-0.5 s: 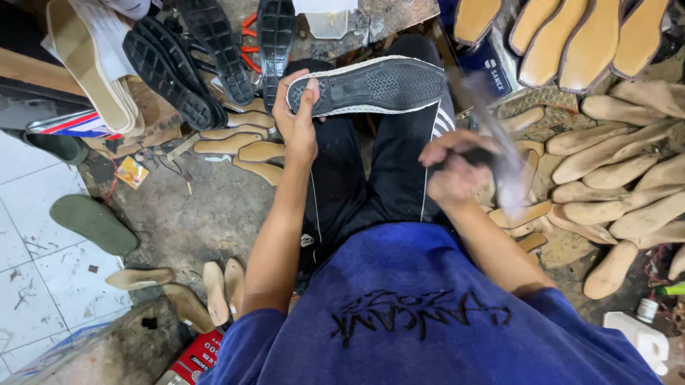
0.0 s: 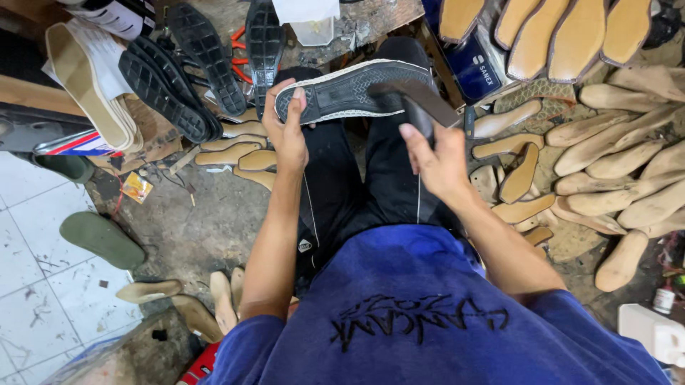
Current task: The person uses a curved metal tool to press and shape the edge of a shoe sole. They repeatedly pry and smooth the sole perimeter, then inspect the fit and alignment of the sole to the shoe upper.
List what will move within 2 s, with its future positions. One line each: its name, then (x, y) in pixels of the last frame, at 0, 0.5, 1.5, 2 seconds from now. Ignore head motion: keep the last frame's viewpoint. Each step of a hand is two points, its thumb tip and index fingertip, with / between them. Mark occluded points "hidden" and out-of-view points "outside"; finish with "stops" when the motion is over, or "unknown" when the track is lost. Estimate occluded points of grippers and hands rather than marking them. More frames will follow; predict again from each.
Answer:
shoe with black sole and white rim: (353, 91) (352, 91) (364, 78) (365, 78)
curved metal tool with black handle: (424, 104) (529, 117) (368, 98) (362, 90)
left hand: (298, 94)/(293, 83) (295, 93)/(289, 81) (343, 107)/(301, 64) (340, 105)/(299, 63)
right hand: (406, 133)/(404, 122) (488, 129)/(459, 132) (354, 117)/(353, 98) (354, 127)/(353, 115)

